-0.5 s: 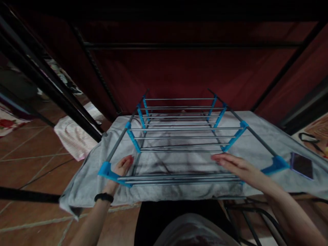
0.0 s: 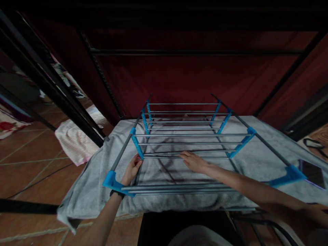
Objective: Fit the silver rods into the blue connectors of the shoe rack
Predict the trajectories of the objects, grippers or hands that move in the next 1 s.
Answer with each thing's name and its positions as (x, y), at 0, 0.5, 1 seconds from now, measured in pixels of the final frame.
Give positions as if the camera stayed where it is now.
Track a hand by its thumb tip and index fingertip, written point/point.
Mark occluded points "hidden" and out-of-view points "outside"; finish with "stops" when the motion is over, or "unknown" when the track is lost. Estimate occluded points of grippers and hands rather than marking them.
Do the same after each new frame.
right hand: (186, 161)/(179, 158) (174, 153)/(170, 154) (170, 154)/(170, 155)

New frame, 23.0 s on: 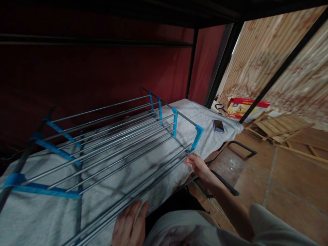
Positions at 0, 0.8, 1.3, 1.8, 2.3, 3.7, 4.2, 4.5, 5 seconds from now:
silver rod: (143, 198) (146, 188) (146, 187) (147, 187) (146, 187) hidden (167, 209) (160, 206) (155, 182)

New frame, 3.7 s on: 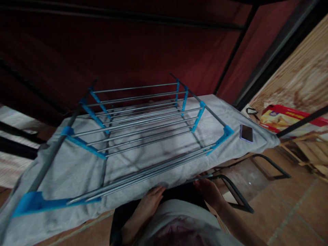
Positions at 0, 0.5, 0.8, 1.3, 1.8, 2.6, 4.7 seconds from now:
shoe rack with blue connectors: (149, 131) (149, 131) (149, 131) (149, 131) (147, 128) (147, 128) (153, 137)
silver rod: hidden (173, 195) (170, 190) (171, 168) (171, 161) (170, 159) (151, 177)
left hand: (159, 196)/(166, 190) (157, 207)/(162, 197) (159, 207)/(166, 190) (173, 174)/(181, 163) (168, 164)/(172, 155) (168, 163)/(172, 154) outside/(9, 232)

